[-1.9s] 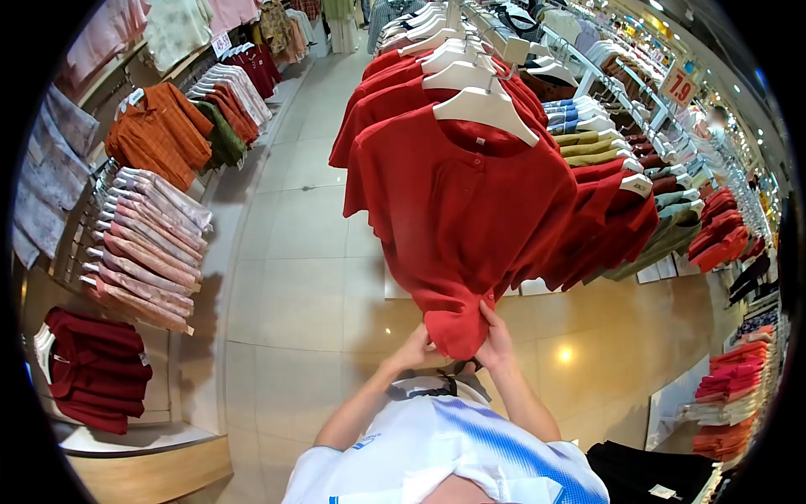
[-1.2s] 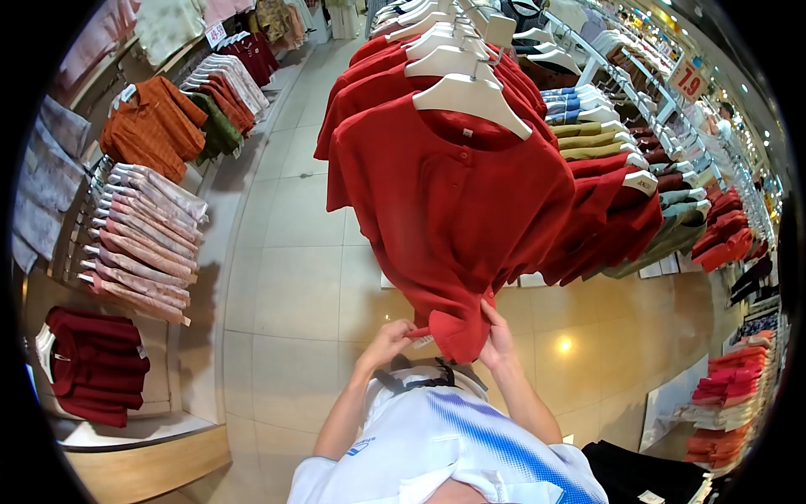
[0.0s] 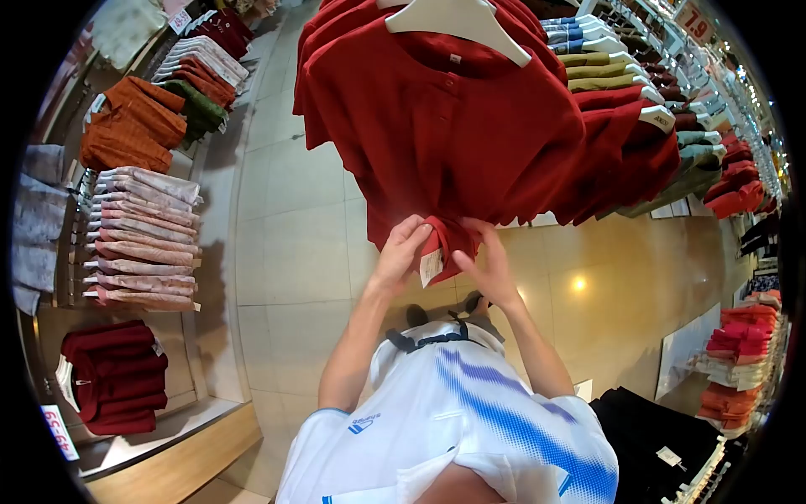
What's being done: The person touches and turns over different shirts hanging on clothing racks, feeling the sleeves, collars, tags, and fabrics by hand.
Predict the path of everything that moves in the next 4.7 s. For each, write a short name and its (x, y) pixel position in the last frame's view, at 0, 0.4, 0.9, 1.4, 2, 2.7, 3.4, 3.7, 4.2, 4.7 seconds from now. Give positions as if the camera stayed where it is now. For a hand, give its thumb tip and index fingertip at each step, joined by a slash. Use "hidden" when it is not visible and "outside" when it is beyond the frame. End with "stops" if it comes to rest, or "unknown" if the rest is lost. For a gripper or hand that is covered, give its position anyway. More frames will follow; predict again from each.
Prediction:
red round-neck buttoned blouse: (441, 141) (442, 147) (449, 150) (438, 148) (434, 153) (431, 151) (440, 133) (456, 129) stops
red collared shirt: (633, 166) (633, 166) (633, 166) (633, 166) (633, 166) (633, 166) (633, 166) (633, 166) (650, 160) (660, 164)
left hand: (429, 224)/(432, 231) (425, 227)/(424, 239) (426, 268)/(426, 267) (416, 243)/(419, 249) (443, 282)/(438, 273) (394, 260)/(389, 254) (401, 258)/(396, 255) (414, 283)/(406, 280) (466, 300)/(458, 300) (547, 243)/(539, 234)
right hand: (464, 249)/(476, 217) (459, 234)/(449, 232) (487, 214)/(476, 208) (476, 230)/(470, 223) (443, 277)/(443, 271) (471, 241)/(472, 247) (482, 268)/(480, 265) (517, 261)/(513, 259) (558, 188)/(568, 177) (578, 220)/(575, 230)

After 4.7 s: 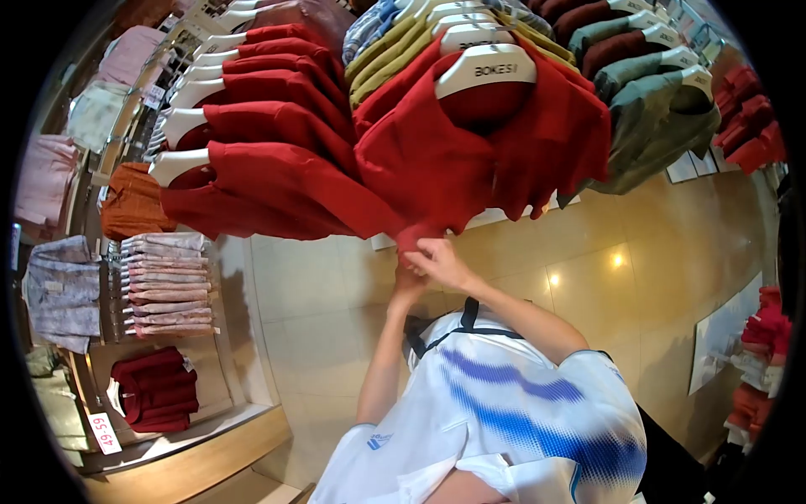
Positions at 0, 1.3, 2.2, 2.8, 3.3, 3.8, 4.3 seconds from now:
red collared shirt: (472, 154) (486, 174) (494, 162) (486, 171) (499, 171) (491, 181) (504, 179)
left hand: (429, 267)/(419, 258) (408, 260)/(403, 254) (466, 236)/(466, 233) (452, 223)/(451, 230) (473, 247)/(474, 249) (462, 247)/(463, 250) (473, 255)/(471, 256)
right hand: (408, 253)/(417, 261) (468, 267)/(461, 265) (478, 241)/(477, 242) (480, 243)/(479, 244) (485, 256)/(479, 254) (490, 255)/(482, 249) (480, 268)/(472, 260)

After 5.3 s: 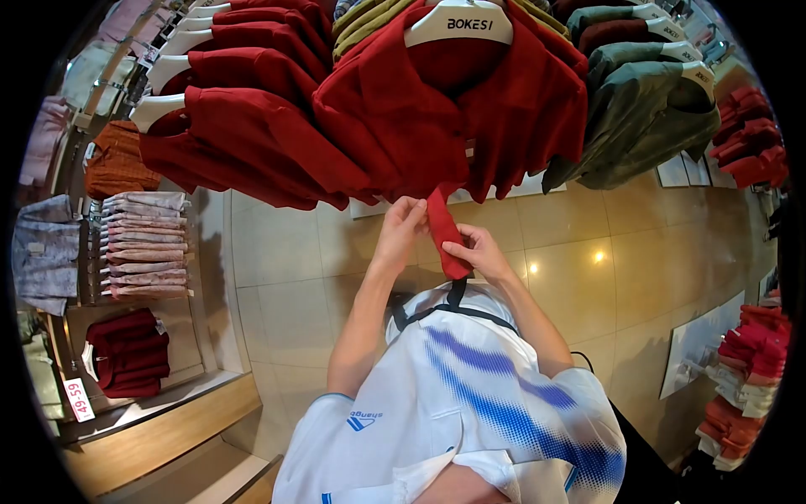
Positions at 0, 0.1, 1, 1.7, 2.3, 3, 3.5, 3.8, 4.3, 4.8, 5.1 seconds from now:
red collared shirt: (453, 121) (454, 122) (454, 125) (453, 125) (471, 126) (476, 123) stops
left hand: (427, 203)/(427, 209) (434, 214)/(433, 216) (429, 235)/(430, 239) (379, 242)/(377, 244) (504, 217)/(502, 216) (494, 196)/(492, 190) (494, 206)/(493, 209) (492, 211)/(493, 214) (493, 231)/(498, 223) (489, 216)/(490, 216) (499, 227)/(502, 224)
right hand: (446, 245)/(442, 237) (448, 240)/(441, 235) (462, 229)/(457, 238) (491, 162)/(499, 163) (544, 214)/(530, 209) (526, 225)/(512, 222) (508, 205)/(509, 200) (500, 198)/(496, 200) (517, 179)/(512, 183) (501, 229)/(502, 227) (521, 202)/(519, 207)

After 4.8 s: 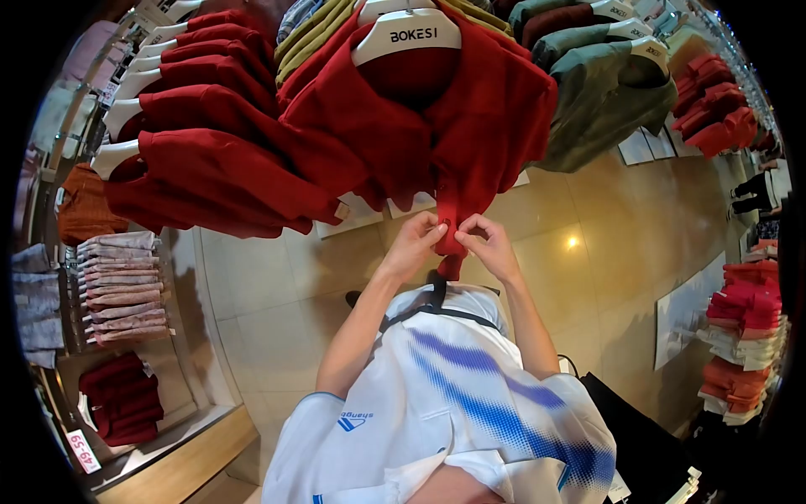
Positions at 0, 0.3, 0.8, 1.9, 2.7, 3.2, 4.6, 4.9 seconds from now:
red collared shirt: (422, 130) (423, 130) (423, 130) (420, 129) (424, 146) (423, 139) (408, 141) (410, 142)
left hand: (445, 225)/(446, 224) (456, 234)/(460, 230) (448, 247)/(458, 242) (415, 163)/(431, 161) (475, 107)/(489, 117) (426, 220)/(412, 224) (374, 209)/(380, 221) (372, 211)/(379, 224)
right hand: (460, 235)/(461, 232) (475, 206)/(474, 211) (480, 185)/(480, 182) (462, 211)/(466, 199) (451, 252)/(431, 247) (456, 247)/(444, 223) (430, 296)/(423, 286) (427, 307)/(418, 295)

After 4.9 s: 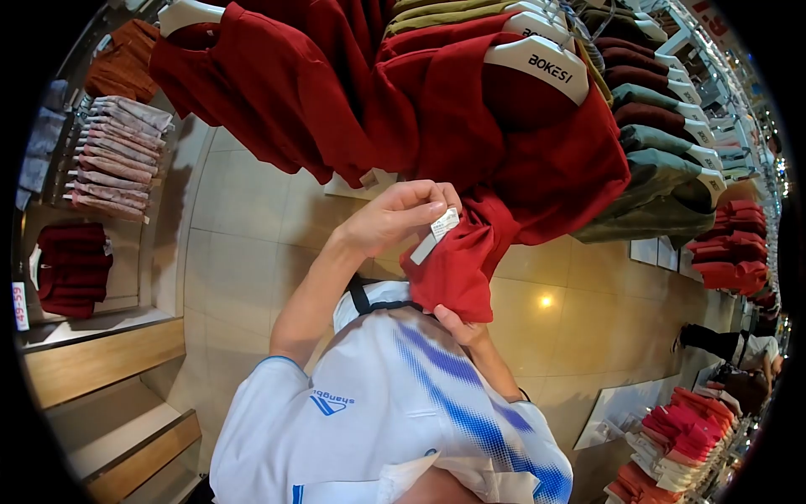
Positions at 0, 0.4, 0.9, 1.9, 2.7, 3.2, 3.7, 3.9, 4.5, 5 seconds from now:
red collared shirt: (501, 157) (500, 158) (498, 158) (506, 158) (503, 175) (501, 171) (486, 162) (482, 158) (483, 148) (472, 143)
left hand: (445, 203)/(443, 218) (442, 208)/(438, 223) (442, 208)/(445, 218) (464, 243)/(469, 231) (452, 251)/(432, 219) (406, 217)/(408, 211) (388, 200)/(403, 205) (398, 209)/(414, 210) (414, 253)/(425, 248) (351, 243)/(354, 251)
right hand: (436, 312)/(433, 297) (438, 308)/(432, 298) (435, 306)/(438, 279) (477, 240)/(460, 233) (575, 273)/(566, 251) (622, 299)/(619, 278) (554, 245)/(544, 242) (521, 240)/(511, 244) (426, 238)/(420, 226) (435, 194)/(443, 210)

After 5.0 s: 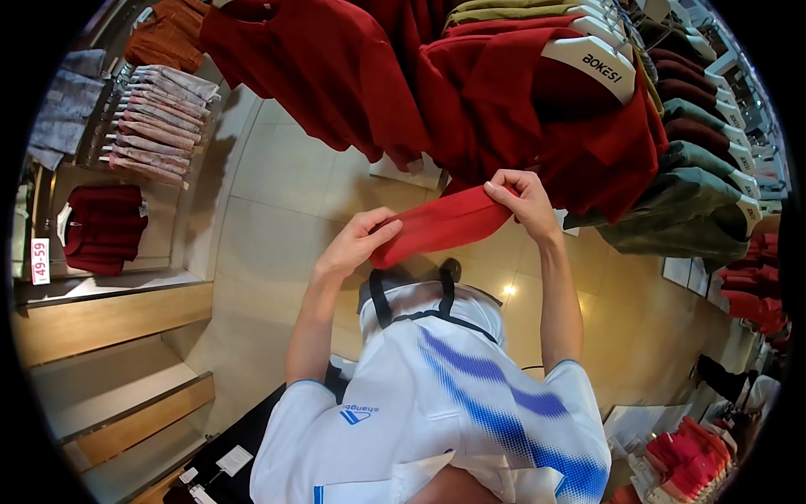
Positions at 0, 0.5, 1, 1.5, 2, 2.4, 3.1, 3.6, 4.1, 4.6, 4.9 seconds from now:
red collared shirt: (529, 139) (525, 134) (500, 118) (482, 123) (496, 125) (480, 123) (506, 148) (505, 154) (518, 142) (521, 135) (521, 131)
left hand: (401, 223)/(403, 232) (391, 200)/(388, 214) (402, 193)/(394, 178) (402, 200)/(400, 177) (388, 183)/(397, 186) (396, 150)/(403, 151) (281, 186)/(298, 163) (260, 172)/(275, 159) (440, 248)/(439, 208) (438, 227)/(440, 221) (423, 200)/(422, 194)
right hand: (489, 184)/(495, 200) (480, 203)/(477, 198) (426, 189)/(424, 194) (417, 186)/(421, 200) (471, 151)/(463, 166) (484, 228)/(479, 231) (476, 213)/(472, 204) (517, 250)/(516, 240) (464, 241)/(470, 226) (502, 216)/(496, 207) (512, 216)/(509, 219)

